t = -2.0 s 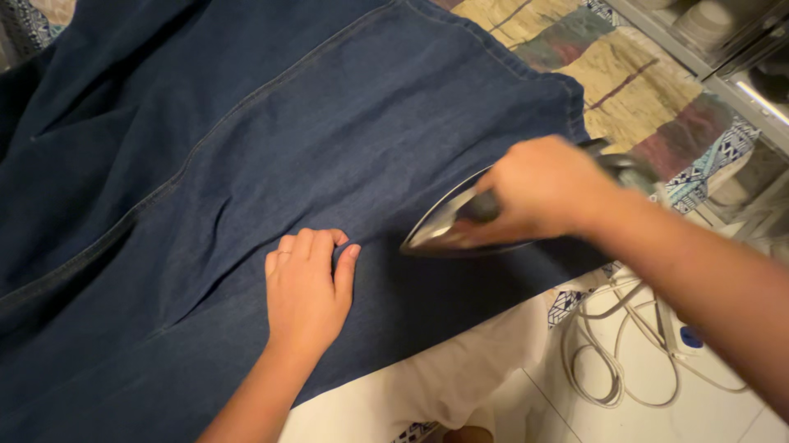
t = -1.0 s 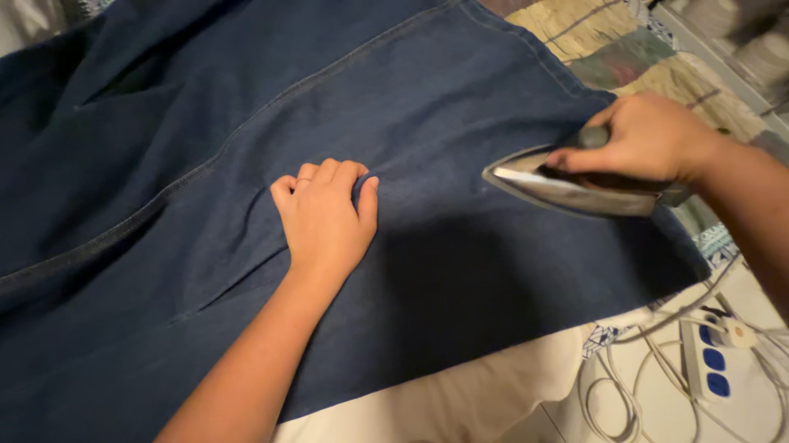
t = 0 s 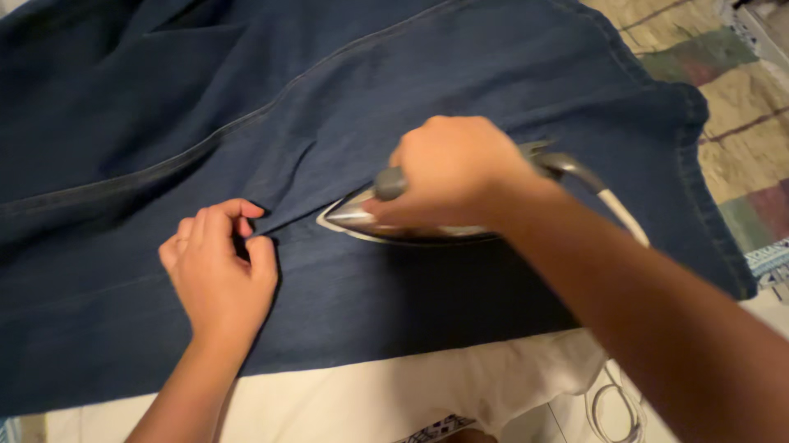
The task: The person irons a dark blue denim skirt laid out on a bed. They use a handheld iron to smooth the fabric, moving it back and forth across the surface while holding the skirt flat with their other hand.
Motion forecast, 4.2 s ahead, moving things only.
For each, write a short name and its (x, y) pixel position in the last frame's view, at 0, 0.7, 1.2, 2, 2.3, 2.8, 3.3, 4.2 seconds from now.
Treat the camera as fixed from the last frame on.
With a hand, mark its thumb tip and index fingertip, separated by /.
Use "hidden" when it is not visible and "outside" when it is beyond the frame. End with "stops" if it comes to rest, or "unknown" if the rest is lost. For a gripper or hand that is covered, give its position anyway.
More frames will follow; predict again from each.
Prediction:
gray and chrome clothes iron: (434, 203) (363, 220) (522, 198) (462, 237) (415, 251) (386, 243) (540, 224) (657, 194)
left hand: (254, 236)/(255, 216) (228, 248)/(219, 227) (317, 264)/(320, 229) (302, 224)/(281, 246) (272, 211)/(273, 223) (246, 205)/(255, 201) (393, 267)/(404, 234) (510, 183)/(510, 152)
right hand: (374, 211)/(419, 200) (295, 237)/(349, 226) (478, 181)/(542, 185) (391, 237)/(452, 228) (352, 283)/(401, 246) (314, 240)/(365, 229) (501, 191)/(554, 205) (629, 160)/(681, 176)

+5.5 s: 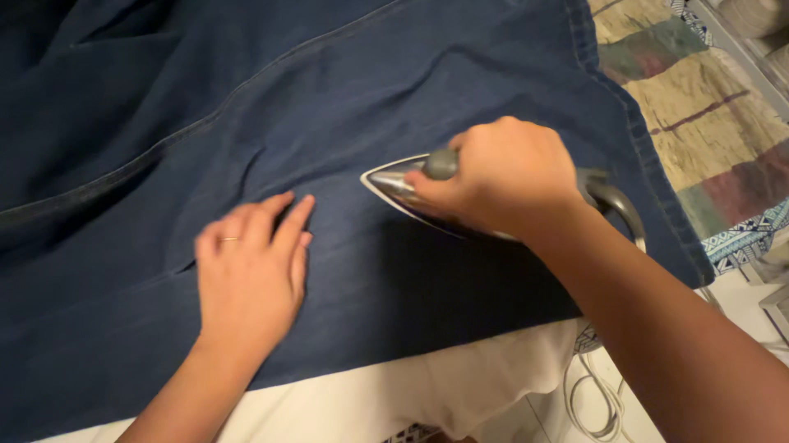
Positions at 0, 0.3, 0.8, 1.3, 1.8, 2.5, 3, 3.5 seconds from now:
gray and chrome clothes iron: (475, 193) (427, 206) (287, 250) (332, 226) (267, 257) (414, 289) (292, 327) (438, 256)
left hand: (308, 237)/(307, 197) (233, 243)/(219, 223) (205, 247)/(197, 247) (188, 271)/(186, 261) (180, 268)/(181, 271) (270, 267)/(248, 267) (177, 247)/(187, 255) (172, 253)/(189, 253)
right hand: (408, 182)/(457, 174) (385, 197)/(434, 189) (283, 240)/(343, 223) (333, 210)/(392, 197) (262, 250)/(320, 226) (413, 302)/(451, 266) (281, 330)/(337, 293) (421, 204)/(482, 210)

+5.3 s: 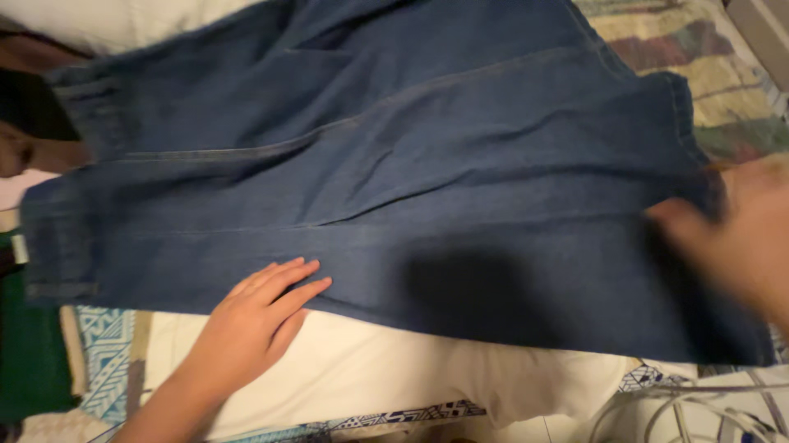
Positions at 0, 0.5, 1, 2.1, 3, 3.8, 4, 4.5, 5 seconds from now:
dark blue denim skirt: (394, 154) (444, 160) (461, 114) (418, 179) (397, 193) (406, 184) (408, 183) (421, 186) (426, 184)
left hand: (305, 311)/(324, 279) (222, 238)/(174, 207) (229, 152)/(241, 145) (212, 204)/(143, 196) (453, 263)/(476, 239) (447, 255)/(459, 241) (450, 259)/(458, 245) (454, 265)/(462, 251) (451, 273)/(481, 259)
right hand: (624, 234)/(662, 201) (511, 308)/(497, 265) (712, 198)/(703, 166) (617, 221)/(634, 195) (666, 195)/(697, 171) (697, 262)/(720, 272) (712, 280)/(743, 293) (754, 280)/(764, 268) (786, 307)/outside

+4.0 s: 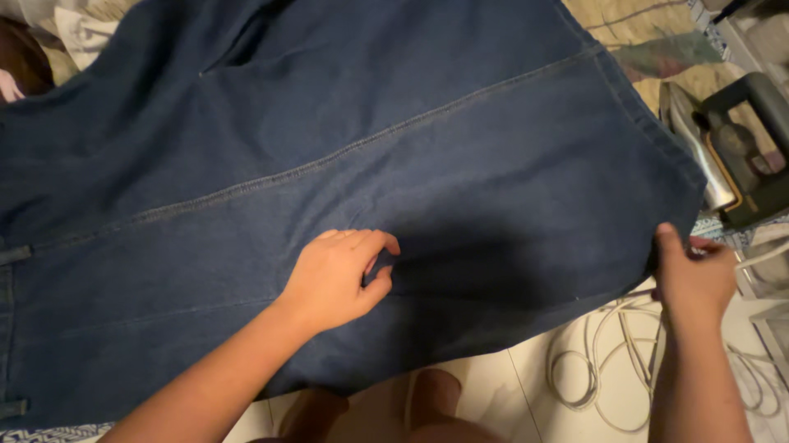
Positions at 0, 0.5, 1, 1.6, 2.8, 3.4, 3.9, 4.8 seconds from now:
gray and chrome clothes iron: (724, 150) (724, 150) (724, 150) (724, 150) hidden (423, 229) (436, 228) (451, 211)
dark blue denim skirt: (320, 178) (334, 182) (343, 175) (341, 175) (310, 182) stops
left hand: (384, 271)/(392, 252) (391, 275)/(398, 257) (388, 287)/(420, 265) (357, 277)/(375, 241) (320, 274)/(332, 231) (282, 263)/(287, 223) (268, 262)/(273, 221) (261, 260)/(272, 224)
right hand: (662, 231)/(691, 239) (704, 229)/(713, 214) (729, 245)/(740, 223) (677, 255)/(665, 215) (528, 164)/(524, 134) (394, 233)/(441, 211) (398, 215)/(448, 207) (667, 147)/(673, 142)

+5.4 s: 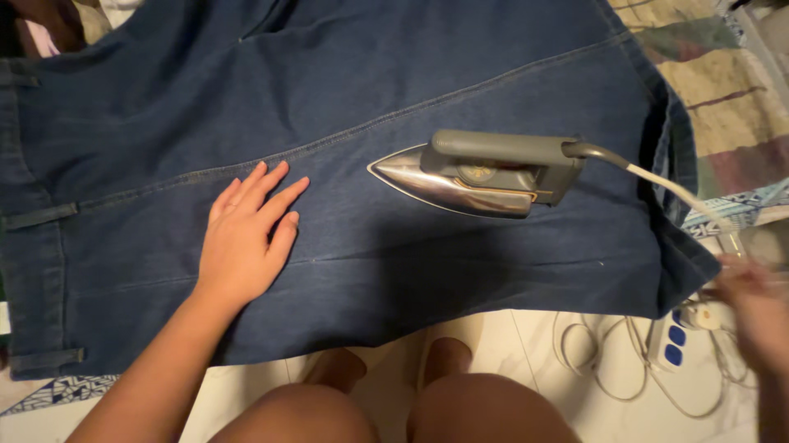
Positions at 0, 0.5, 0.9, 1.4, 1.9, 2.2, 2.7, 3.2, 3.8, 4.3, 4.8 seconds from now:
gray and chrome clothes iron: (478, 172) (478, 172) (455, 167) (560, 170) (588, 198) (602, 185) (471, 178) (265, 227) (125, 262) (160, 280) (148, 260)
left hand: (293, 216)/(304, 182) (295, 228)/(326, 188) (289, 214)/(304, 179) (284, 214)/(300, 181) (367, 252)/(379, 201) (393, 254)/(415, 241) (285, 221)/(279, 189) (26, 243)/outside outside (27, 313)/(33, 259) outside
right hand: (684, 294)/(674, 271) (615, 236)/(619, 209) (457, 168)/(482, 132) (519, 150)/(571, 155) (570, 187)/(606, 190) (561, 166)/(624, 169) (425, 176)/(482, 168) (224, 247)/(280, 209) (54, 289)/(121, 239) (102, 301)/(162, 253) (81, 286)/(148, 237)

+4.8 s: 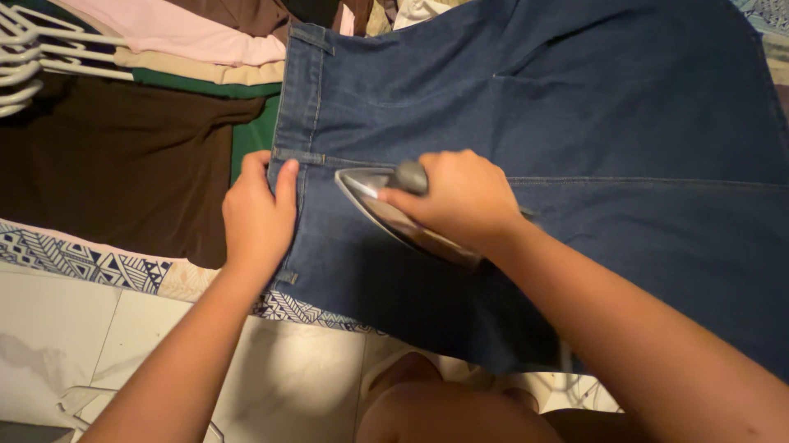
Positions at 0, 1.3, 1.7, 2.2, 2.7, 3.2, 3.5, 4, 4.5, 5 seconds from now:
gray and chrome clothes iron: (419, 212) (432, 232) (494, 233) (533, 224) (542, 234) (519, 222) (616, 255) (602, 259) (460, 205) (423, 201)
left hand: (289, 165)/(272, 155) (304, 188)/(299, 163) (389, 213)/(393, 180) (425, 221)/(426, 169) (393, 211)/(414, 174) (400, 203)/(398, 151) (474, 242)/(482, 197) (459, 200)/(472, 163) (355, 156)/(287, 115) (318, 144)/(280, 122)
right hand: (378, 207)/(417, 195) (406, 224)/(438, 208) (471, 217)/(505, 212) (498, 208)/(534, 210) (512, 216)/(547, 219) (497, 210)/(517, 201) (599, 224)/(629, 231) (577, 248)/(613, 252) (429, 197)/(462, 190) (388, 193)/(423, 185)

